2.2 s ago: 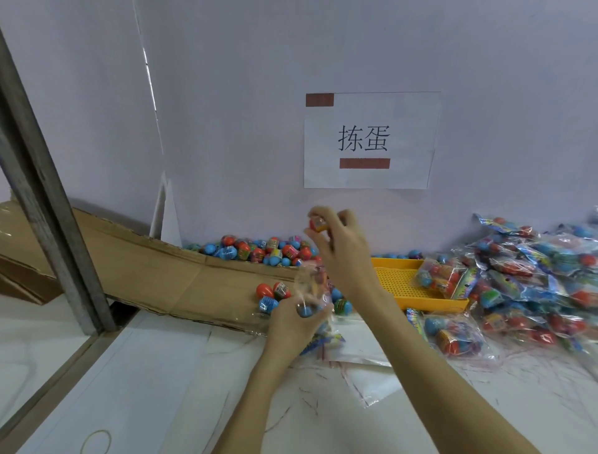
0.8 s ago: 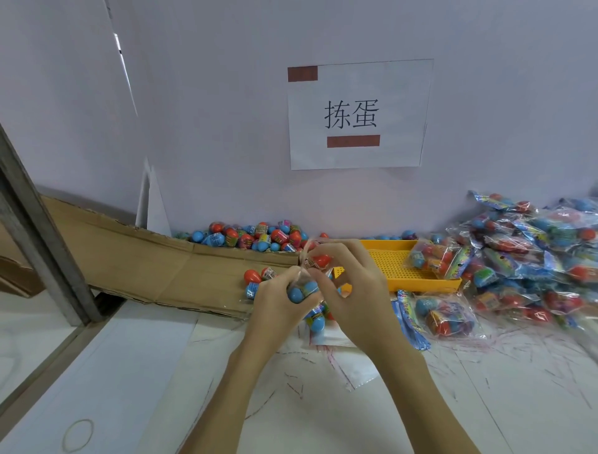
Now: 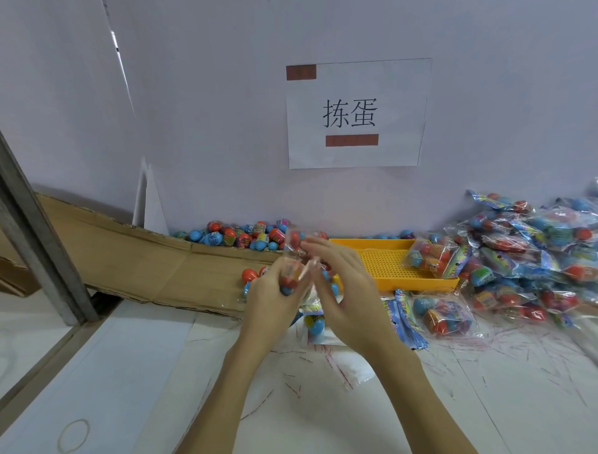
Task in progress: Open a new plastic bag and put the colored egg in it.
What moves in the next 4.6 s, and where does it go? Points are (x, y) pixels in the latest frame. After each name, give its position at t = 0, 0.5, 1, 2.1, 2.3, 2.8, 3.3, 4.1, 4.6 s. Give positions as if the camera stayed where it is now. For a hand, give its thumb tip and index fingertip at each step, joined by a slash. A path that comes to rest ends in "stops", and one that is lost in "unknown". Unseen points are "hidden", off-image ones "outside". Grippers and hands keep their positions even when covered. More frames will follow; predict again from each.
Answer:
clear plastic bag with blue header: (295, 276) (273, 265) (285, 276) (302, 285) (303, 285) (303, 284) (309, 287) (307, 290) (308, 294)
red toy egg: (291, 276) (264, 270) (274, 275) (296, 287) (297, 286) (295, 289) (299, 293) (285, 280) (296, 288)
blue toy egg: hidden hidden (331, 265) (322, 270) (322, 264) (313, 277) (313, 286) hidden hidden
left hand: (313, 271)/(303, 271) (283, 258)/(274, 269) (299, 271)/(288, 273) (316, 288)/(306, 275) (318, 287)/(306, 273) (314, 294)/(304, 268) (324, 299)/(312, 270) (308, 262)/(307, 260) (286, 259)/(289, 258)
right hand: (316, 269)/(304, 247) (298, 321)/(305, 304) (324, 266)/(331, 254) (318, 273)/(325, 257) (320, 270)/(325, 254) (314, 283)/(314, 265) (317, 280)/(312, 271) (319, 263)/(313, 261) (321, 269)/(320, 262)

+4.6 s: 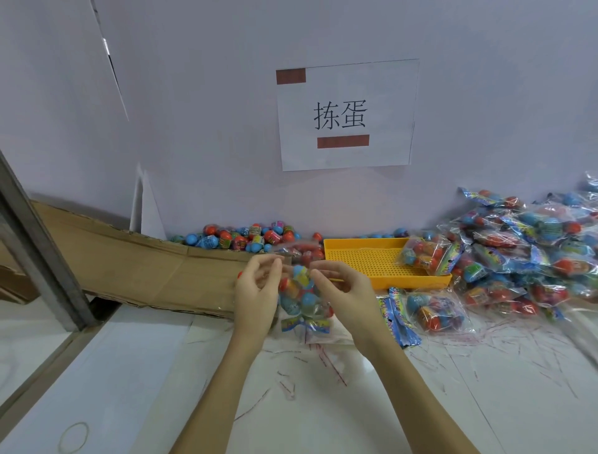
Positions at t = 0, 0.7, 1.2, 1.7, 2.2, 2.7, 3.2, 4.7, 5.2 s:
clear plastic bag with blue header: (301, 294) (299, 303) (319, 302) (316, 313) (318, 319) (321, 324) stops
red toy egg: (289, 288) (292, 298) (314, 297) (312, 301) (313, 308) (316, 313) (316, 311) (312, 310) (315, 315)
left hand: (279, 260)/(282, 259) (283, 267)/(286, 265) (301, 272)/(301, 271) (300, 273)/(302, 268) (304, 277)/(310, 273) (312, 282)/(316, 283) (309, 279)/(314, 280) (304, 280)/(310, 270) (308, 285)/(313, 276)
right hand: (312, 269)/(312, 263) (300, 273)/(306, 258) (343, 260)/(329, 263) (310, 270)/(313, 262) (312, 277)/(311, 270) (313, 282)/(316, 281) (306, 279)/(309, 268) (309, 277)/(310, 266) (310, 279)/(314, 276)

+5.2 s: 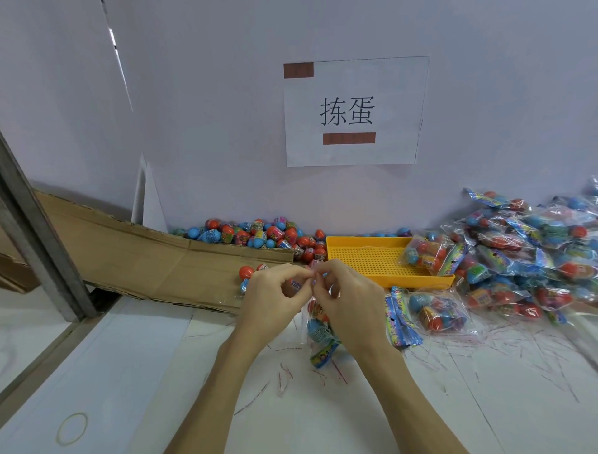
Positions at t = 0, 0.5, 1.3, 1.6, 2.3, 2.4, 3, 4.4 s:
clear plastic bag with blue header: (320, 323) (318, 310) (291, 294) (292, 294) (302, 299) (307, 300) (314, 308) (316, 313)
red toy egg: (318, 312) (315, 302) (286, 288) (289, 289) (299, 297) (302, 298) (309, 302) (311, 305)
left hand: (311, 281)/(316, 273) (296, 273)/(299, 273) (263, 258)/(270, 257) (269, 257)/(273, 254) (281, 264)/(288, 260) (286, 272)/(292, 264) (291, 278)/(291, 273) (289, 281)/(292, 270)
right hand: (313, 276)/(317, 273) (334, 265)/(332, 264) (347, 281)/(346, 285) (355, 275)/(362, 289) (324, 271)/(324, 273) (328, 272)/(327, 272) (335, 273)/(333, 273) (344, 281)/(339, 272)

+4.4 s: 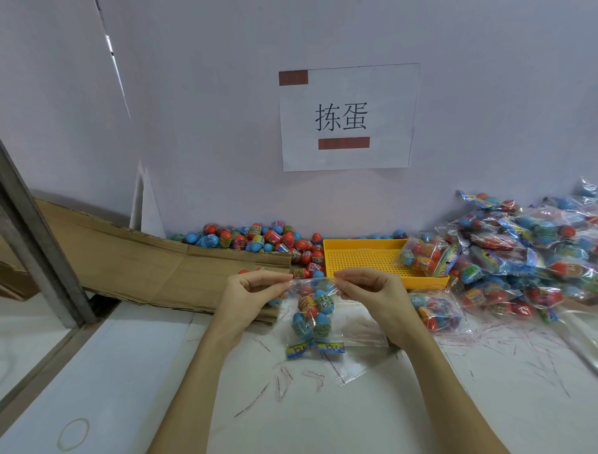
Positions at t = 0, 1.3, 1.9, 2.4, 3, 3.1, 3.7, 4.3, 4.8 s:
clear plastic bag with blue header: (314, 315) (315, 321) (302, 298) (304, 293) (312, 286) (316, 282) (298, 293) (307, 291) (298, 288)
red toy egg: (308, 307) (307, 311) (292, 301) (295, 301) (305, 278) (309, 271) (293, 282) (321, 288) (311, 287)
left hand: (287, 284)/(290, 273) (292, 296)/(294, 270) (283, 267)/(286, 267) (287, 262)/(290, 268) (279, 249)/(294, 262) (293, 261)/(297, 265) (289, 266)/(293, 269) (287, 268)/(296, 273) (274, 259)/(281, 273)
right hand: (340, 283)/(336, 274) (328, 283)/(329, 265) (315, 281)/(315, 286) (322, 271)/(322, 281) (330, 269)/(327, 272) (336, 270)/(331, 276) (328, 285)/(318, 298) (336, 271)/(330, 276) (323, 264)/(315, 275)

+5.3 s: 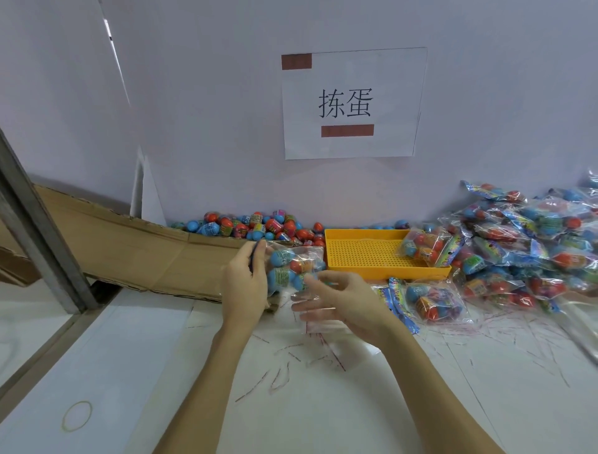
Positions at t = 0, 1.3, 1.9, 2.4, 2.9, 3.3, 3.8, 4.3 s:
clear plastic bag with blue header: (291, 270) (304, 252) (301, 283) (291, 272) (295, 270) (306, 279) (304, 258) (299, 260)
left hand: (261, 242)/(271, 254) (290, 252)/(300, 250) (285, 251)/(288, 263) (266, 244)/(273, 254) (281, 245)/(284, 258) (294, 257)/(297, 260) (288, 246)/(290, 242) (282, 247)/(280, 244)
right hand: (303, 275)/(300, 281) (318, 265)/(317, 255) (322, 268)/(317, 269) (312, 291)/(311, 289) (320, 280)/(313, 269) (334, 250)/(322, 256) (339, 243)/(324, 244) (324, 273)/(325, 273)

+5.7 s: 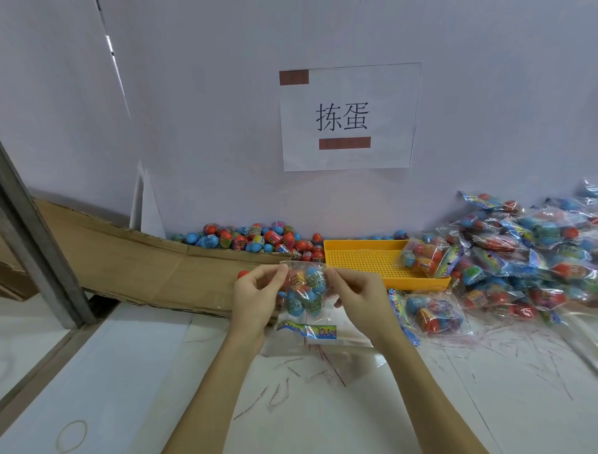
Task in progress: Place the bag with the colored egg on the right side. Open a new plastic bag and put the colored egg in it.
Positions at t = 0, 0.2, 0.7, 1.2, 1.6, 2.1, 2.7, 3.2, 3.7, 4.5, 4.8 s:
clear plastic bag with blue header: hidden hidden (346, 323) (339, 319) (337, 296) (327, 297) (317, 294) (317, 322) (303, 296) (301, 268) (301, 305)
left hand: (282, 266)/(286, 267) (288, 267)/(293, 270) (323, 305)/(329, 294) (311, 285)/(307, 290) (303, 276)/(299, 266) (303, 268)/(294, 258) (305, 282)/(306, 271) (311, 290)/(319, 279) (316, 291)/(309, 274) (314, 289)/(287, 242) (318, 307)/(317, 259)
right hand: (330, 270)/(317, 279) (313, 284)/(309, 297) (382, 248)/(370, 247) (311, 296)/(311, 293) (340, 266)/(327, 276) (344, 264)/(338, 267) (337, 262)/(333, 254) (317, 283)/(321, 281) (337, 270)/(341, 270) (326, 265)/(321, 248) (306, 287)/(289, 290)

